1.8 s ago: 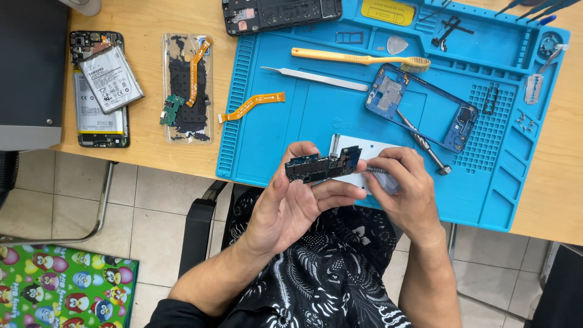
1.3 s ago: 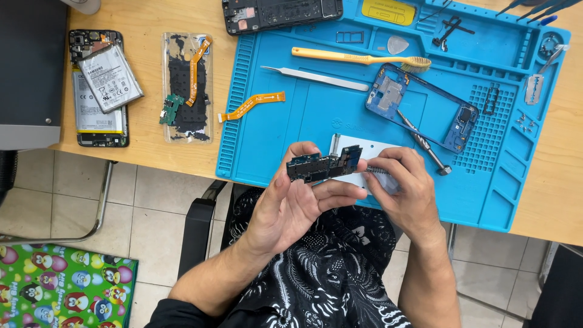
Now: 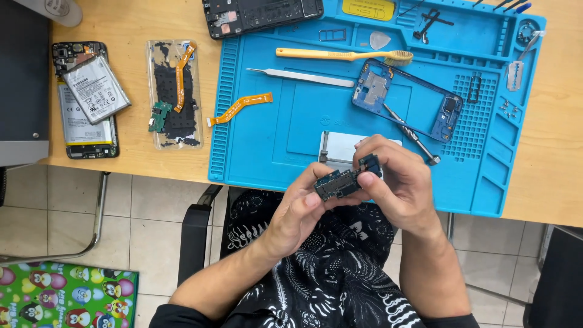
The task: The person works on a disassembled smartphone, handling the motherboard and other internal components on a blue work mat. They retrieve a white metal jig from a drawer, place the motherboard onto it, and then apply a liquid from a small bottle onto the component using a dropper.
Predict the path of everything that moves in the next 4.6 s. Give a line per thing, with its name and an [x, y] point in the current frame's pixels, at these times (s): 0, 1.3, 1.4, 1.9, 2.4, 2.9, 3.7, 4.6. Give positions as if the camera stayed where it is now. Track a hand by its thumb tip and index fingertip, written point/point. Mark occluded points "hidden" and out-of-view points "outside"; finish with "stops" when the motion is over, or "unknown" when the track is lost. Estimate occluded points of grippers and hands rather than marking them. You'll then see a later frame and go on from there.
smartphone motherboard: [348, 179] [342, 168] [342, 168] [349, 174] [368, 209] [378, 213] [374, 200] [370, 222]
left hand: [314, 197]/[341, 183] [327, 187]/[320, 179] [329, 187]/[321, 180] [347, 157]/[356, 148] [348, 196]/[339, 186] [348, 207]/[339, 195] [358, 204]/[352, 181] [352, 269]/[355, 261]
right hand: [360, 171]/[361, 179] [338, 192]/[356, 140] [339, 193]/[357, 142] [358, 182]/[362, 161] [380, 230]/[374, 206] [398, 231]/[410, 215] [391, 213]/[403, 182] [388, 219]/[415, 188]

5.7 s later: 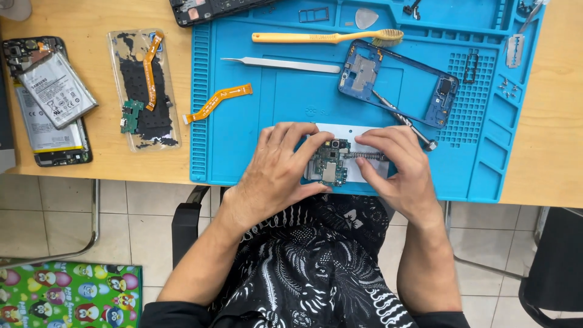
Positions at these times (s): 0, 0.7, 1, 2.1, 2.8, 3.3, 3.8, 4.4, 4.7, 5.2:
smartphone motherboard: [329, 162] [328, 159] [356, 161] [337, 173] [349, 189] [344, 228] [343, 288] outside [383, 326] [372, 323]
left hand: [322, 189]/[329, 134] [328, 188]/[328, 128] [356, 193]/[342, 137] [326, 189]/[320, 182] [325, 202]/[330, 195] [322, 233]/[327, 228] [328, 295]/[327, 295] outside outside outside
right hand: [358, 155]/[355, 136] [377, 155]/[375, 137] [369, 178]/[375, 161] [332, 199]/[356, 154] [344, 217]/[363, 181] [346, 243]/[337, 226] [346, 293]/[346, 274] [369, 317]/[369, 303] [378, 318]/[376, 308] outside/[371, 315]

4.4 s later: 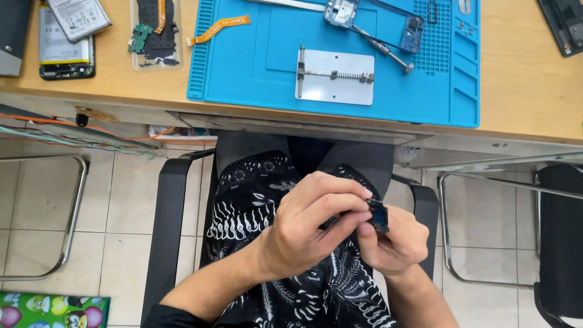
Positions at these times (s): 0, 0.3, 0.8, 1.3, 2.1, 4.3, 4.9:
smartphone motherboard: [372, 216] [380, 212] [368, 209] [366, 194] [376, 204] hidden [532, 173]
left hand: [366, 208]/[364, 204] [376, 208]/[372, 204] [373, 213]/[374, 207] [369, 201]/[369, 194] [373, 198]/[367, 196] [303, 220]/[306, 228] [422, 121]/[416, 128]
right hand: [365, 219]/[365, 217] [375, 221]/[373, 227] [378, 228]/[369, 233] [367, 219]/[365, 207] [371, 219]/[371, 214] outside [534, 183]/[530, 173]

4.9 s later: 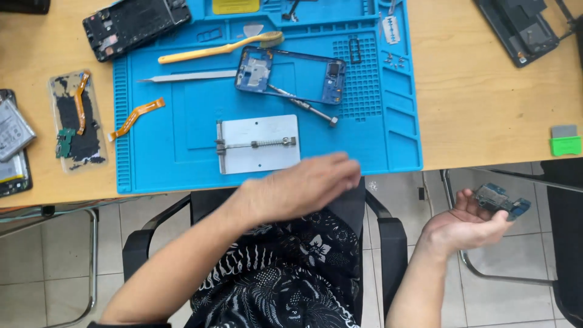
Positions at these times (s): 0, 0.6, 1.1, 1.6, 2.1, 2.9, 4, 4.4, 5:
smartphone motherboard: [501, 201] [475, 195] [380, 201] [240, 7] [267, 20] [273, 22] [262, 32] [261, 33] [256, 34]
left hand: [350, 184]/[348, 189] [377, 85]/[380, 92] [369, 196]/[384, 189] [225, 6]/outside [246, 33]/[253, 8] [254, 35]/[263, 10] [253, 43]/[249, 30] [257, 45]/[252, 35] [261, 40]/[256, 28]
right hand: [502, 216]/[501, 199] [489, 204]/[480, 197] [373, 200]/[358, 198] outside [257, 7]/[248, 8] [265, 16]/[258, 15] [261, 20]/[251, 5] [262, 24]/[255, 20] [268, 29]/[262, 27]

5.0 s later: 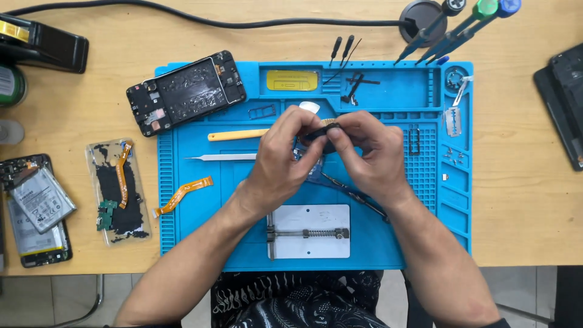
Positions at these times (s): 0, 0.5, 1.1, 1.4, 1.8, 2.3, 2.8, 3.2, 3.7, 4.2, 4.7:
smartphone motherboard: [321, 133] [321, 129] [142, 286] [183, 311] [212, 280] [214, 278] outside outside outside outside outside
small white needle-tip bottle: [8, 132] [8, 132] [8, 132] [8, 132] [8, 132] [50, 148] [306, 325] outside outside outside outside
left hand: [325, 137]/[323, 130] [325, 134]/[323, 127] [124, 294]/[139, 261] [171, 309]/[191, 293] [216, 276]/[220, 270] [219, 286]/[220, 261] outside/[192, 322] outside outside outside outside
right hand: [334, 130]/[328, 127] [335, 127]/[330, 124] [399, 103]/[395, 95] [169, 119]/[168, 115] outside [10, 196]/[7, 135] outside/[296, 308] outside outside outside outside

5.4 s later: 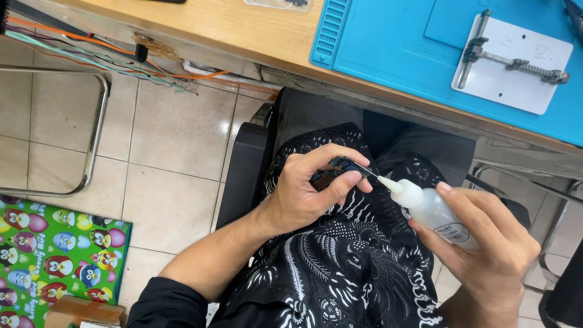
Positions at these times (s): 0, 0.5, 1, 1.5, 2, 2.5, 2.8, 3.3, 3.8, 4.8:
smartphone motherboard: [336, 170] [335, 169] [335, 167] [352, 176] [355, 176] [351, 179] [351, 167] [336, 135] [325, 120] outside
small white needle-tip bottle: [437, 214] [437, 215] [437, 216] [458, 226] [448, 223] [474, 220] [541, 76] outside outside hidden
left hand: [357, 176]/[366, 166] [357, 175]/[365, 163] [355, 171]/[363, 160] [365, 184]/[366, 161] [367, 178]/[367, 164] [370, 193]/[372, 173] [370, 175]/[371, 155] [345, 136]/[350, 121] [332, 119]/[340, 101] outside
right hand: [414, 216]/[442, 189] [415, 218]/[442, 190] [413, 219]/[441, 192] [432, 225]/[465, 199] [423, 224]/[451, 198] [445, 225]/[484, 193] [496, 113]/[559, 43] outside outside outside

